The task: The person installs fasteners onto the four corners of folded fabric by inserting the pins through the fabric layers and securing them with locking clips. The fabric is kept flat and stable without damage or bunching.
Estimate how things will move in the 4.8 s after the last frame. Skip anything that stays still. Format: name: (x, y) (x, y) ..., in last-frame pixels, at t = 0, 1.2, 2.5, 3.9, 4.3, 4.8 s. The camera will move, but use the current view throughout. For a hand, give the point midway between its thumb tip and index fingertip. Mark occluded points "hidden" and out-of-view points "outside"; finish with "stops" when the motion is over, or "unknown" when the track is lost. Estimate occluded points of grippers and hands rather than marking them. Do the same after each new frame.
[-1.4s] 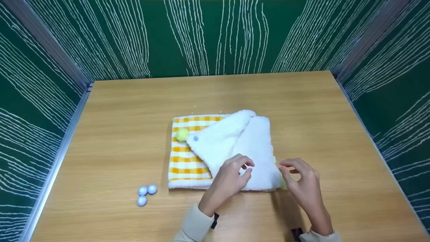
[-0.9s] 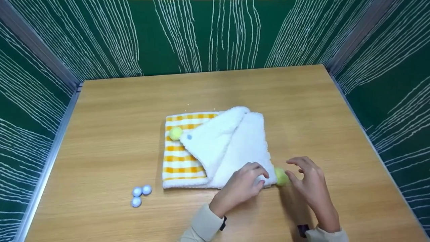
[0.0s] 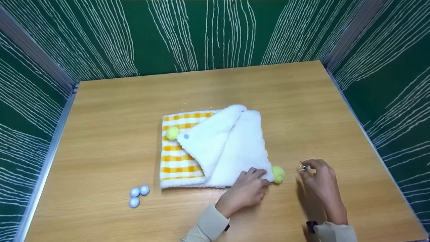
metal pin with blue head: hidden hidden hidden (291, 161) (283, 157) (269, 155)
left hand: (275, 188) (273, 183) (273, 179) (261, 156) (259, 152) (256, 151)
right hand: (310, 166) (310, 169) (308, 169) (301, 159) (294, 157) (281, 156)

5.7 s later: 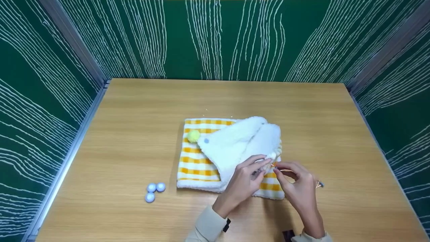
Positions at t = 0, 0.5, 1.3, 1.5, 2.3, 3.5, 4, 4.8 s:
left hand: (277, 164) (279, 165) (277, 172) (276, 174) (260, 178) (190, 172) (175, 178) (173, 183)

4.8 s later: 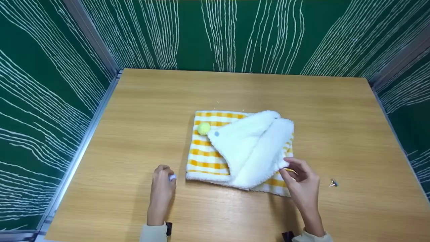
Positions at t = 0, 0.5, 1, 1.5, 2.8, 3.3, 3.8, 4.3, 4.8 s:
light blue round locking cap: (173, 177) (175, 178) (176, 177) (184, 173) (221, 164) (232, 162) (245, 161) (254, 159) (263, 160)
left hand: (183, 175) (186, 177) (188, 175) (197, 170) (234, 163) (246, 163) (258, 161) (267, 159) (275, 161)

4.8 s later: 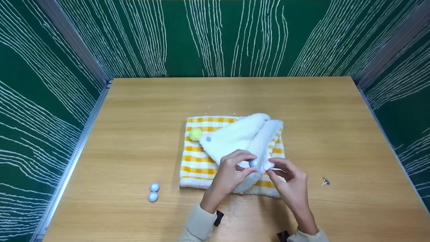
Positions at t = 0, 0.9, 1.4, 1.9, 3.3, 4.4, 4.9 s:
light blue round locking cap: (253, 163) (256, 164) (258, 166) (252, 162) (205, 144) hidden hidden
left hand: (266, 163) (268, 165) (272, 166) (267, 161) (216, 145) (232, 152) (265, 173)
right hand: (277, 165) (275, 165) (275, 165) (273, 163) (280, 169) (299, 176) (313, 181)

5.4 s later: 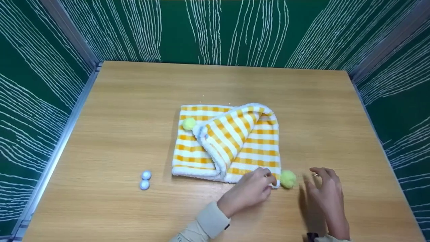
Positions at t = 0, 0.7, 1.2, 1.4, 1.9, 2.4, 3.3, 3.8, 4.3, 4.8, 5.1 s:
metal pin with blue head: hidden hidden (310, 177) (309, 177) (308, 180) (307, 181) (307, 176) (303, 171) (290, 162) (273, 159) (266, 158)
left hand: (281, 184) (281, 195) (282, 190) (283, 189) (280, 186) (280, 180) (276, 167) (271, 160) (266, 153) stops
right hand: (316, 174) (321, 174) (320, 176) (321, 176) (319, 179) (317, 180) (314, 174) (311, 170) (297, 161) (281, 157) (274, 156)

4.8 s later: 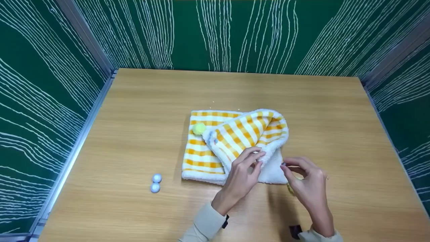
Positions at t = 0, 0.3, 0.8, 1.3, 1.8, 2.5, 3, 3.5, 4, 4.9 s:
metal pin with blue head: (283, 164) (276, 163) (272, 161) (270, 161) (270, 160) hidden hidden hidden hidden hidden
right hand: (291, 163) (284, 162) (280, 161) stops

